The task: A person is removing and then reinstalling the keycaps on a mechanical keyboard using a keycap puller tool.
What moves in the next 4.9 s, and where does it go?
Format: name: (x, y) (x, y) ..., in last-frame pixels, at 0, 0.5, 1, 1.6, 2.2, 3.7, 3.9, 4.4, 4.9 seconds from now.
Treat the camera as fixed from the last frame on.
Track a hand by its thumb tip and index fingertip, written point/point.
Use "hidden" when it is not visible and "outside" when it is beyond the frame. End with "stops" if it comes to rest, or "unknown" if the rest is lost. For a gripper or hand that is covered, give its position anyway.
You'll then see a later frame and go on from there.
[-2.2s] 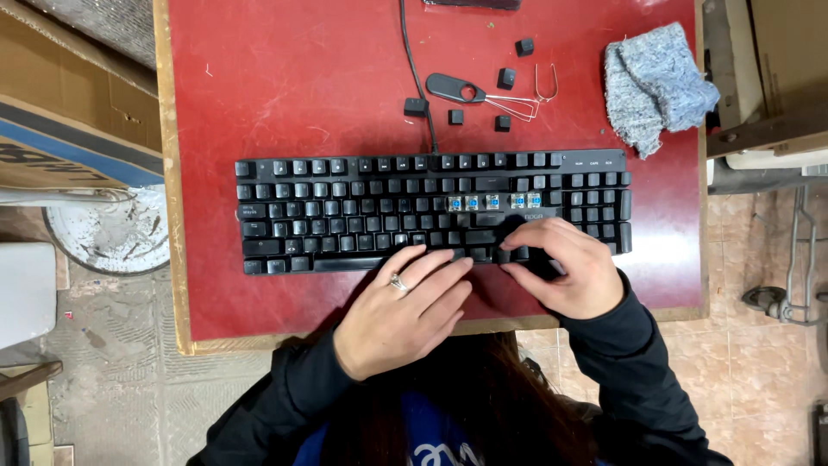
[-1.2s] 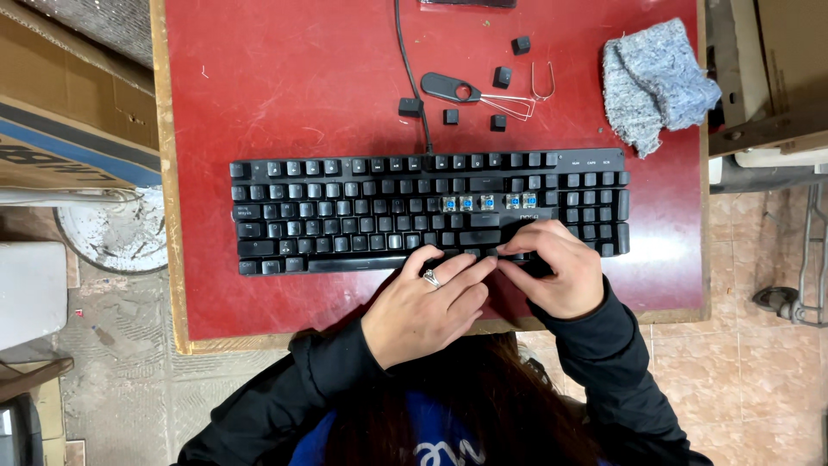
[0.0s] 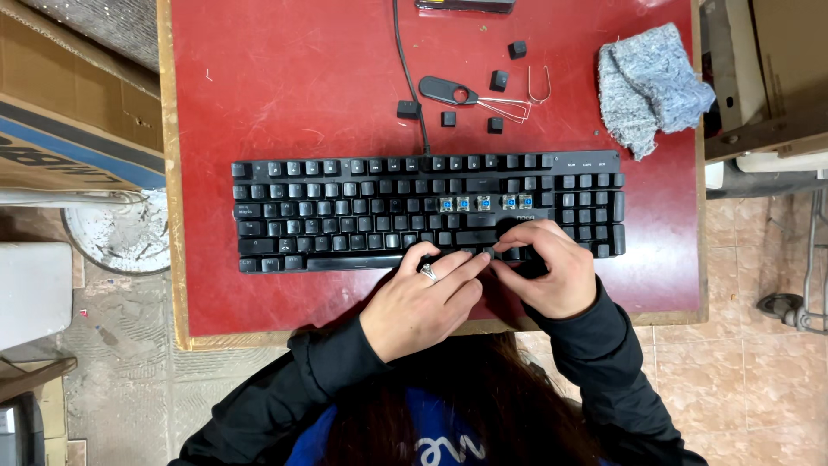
black keycap: (498, 80) (498, 80) (498, 80) (498, 80) (501, 80) (486, 208) (480, 201) (480, 201) hidden
black keycap: (494, 124) (494, 124) (494, 124) (494, 124) (494, 124) (494, 124) (494, 124) (491, 128) (448, 208)
left hand: (474, 293)/(474, 290) (470, 288)/(476, 286) (470, 287)/(474, 285) (415, 286)/(417, 287) (324, 260)/(323, 282) (474, 251)/(471, 234) (439, 231)/(433, 214) (391, 208)/(386, 202) (407, 216)/(416, 209)
right hand: (493, 256)/(498, 244) (495, 255)/(499, 243) (494, 256)/(499, 241) (552, 213)/(547, 202) (498, 81)/(507, 69) (497, 219)/(490, 205) (528, 158)/(516, 153) (497, 129)/(495, 119) (460, 212)/(460, 196)

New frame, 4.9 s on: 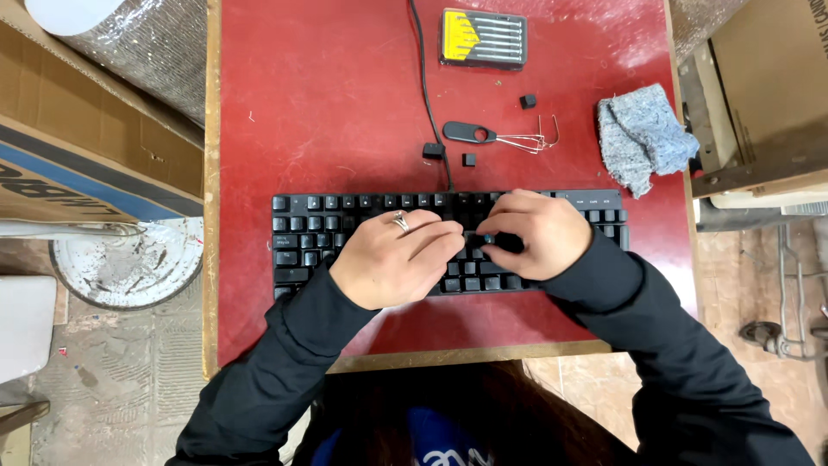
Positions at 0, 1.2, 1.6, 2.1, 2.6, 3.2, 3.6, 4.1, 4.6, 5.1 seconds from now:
black keycap: (468, 159) (468, 159) (468, 159) (468, 159) (468, 159) (468, 159) (468, 159) (468, 159) (472, 162) (487, 165)
left hand: (451, 246)/(458, 240) (454, 246)/(462, 244) (464, 240)/(475, 235) (466, 242)/(474, 242) (467, 230)/(467, 233) (473, 239)/(477, 239) (468, 238)/(473, 239) (393, 173)/(390, 169) (369, 171)/(368, 167) (370, 172)/(367, 169)
right hand: (485, 243)/(485, 229) (474, 236)/(477, 229) (482, 239)/(483, 231) (489, 229)/(484, 228) (487, 239)/(486, 237) (494, 248)/(483, 243) (498, 245)/(483, 242) (522, 174)/(503, 182) (472, 163)/(475, 157) (485, 175)/(480, 164)

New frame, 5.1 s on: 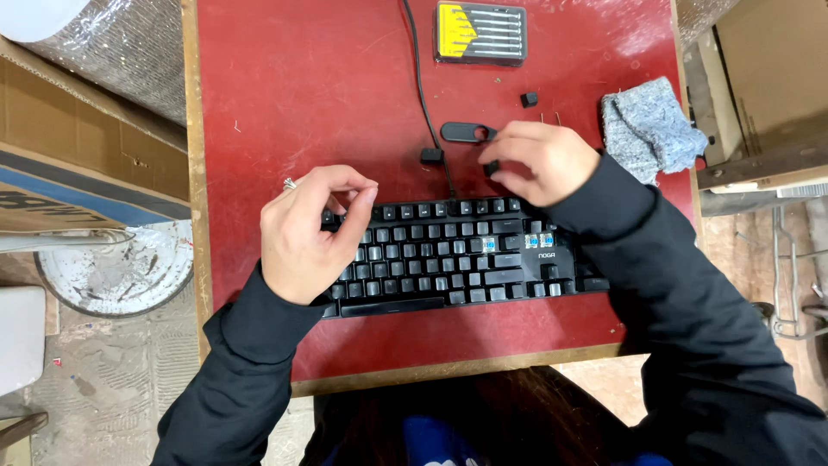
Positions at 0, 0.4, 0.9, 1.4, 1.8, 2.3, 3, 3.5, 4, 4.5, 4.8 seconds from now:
black keycap: (490, 167) (492, 242) stops
black keycap: (529, 98) (529, 98) (529, 98) (529, 98) (529, 98) (529, 98) (528, 92) (570, 141) (557, 242) (551, 242) (550, 243)
left hand: (371, 186)/(367, 184) (459, 264)/(463, 256) (483, 282)/(489, 268) (487, 289)/(487, 264) (489, 294)/(485, 267) (484, 290)/(482, 256) (329, 241)/(313, 213) (307, 211)/(292, 189) (293, 189)/(278, 176) (297, 188)/(279, 171) (304, 190)/(287, 172)
right hand: (488, 177)/(483, 166) (496, 245)/(490, 240) (501, 242)/(498, 246) (514, 252)/(499, 254) (513, 266)/(493, 249) (577, 243)/(537, 231) (544, 100)/(518, 98) (579, 140)/(560, 130) (566, 247)/(557, 238) (550, 248)/(554, 231) (551, 246)/(553, 233)

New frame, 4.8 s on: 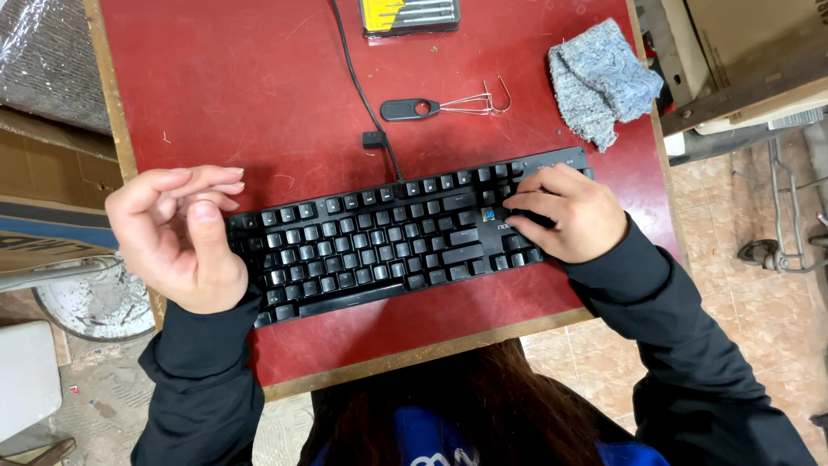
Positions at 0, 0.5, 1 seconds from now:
left hand: (200, 196)/(183, 179) (484, 263)/(496, 239) (502, 264)/(500, 242)

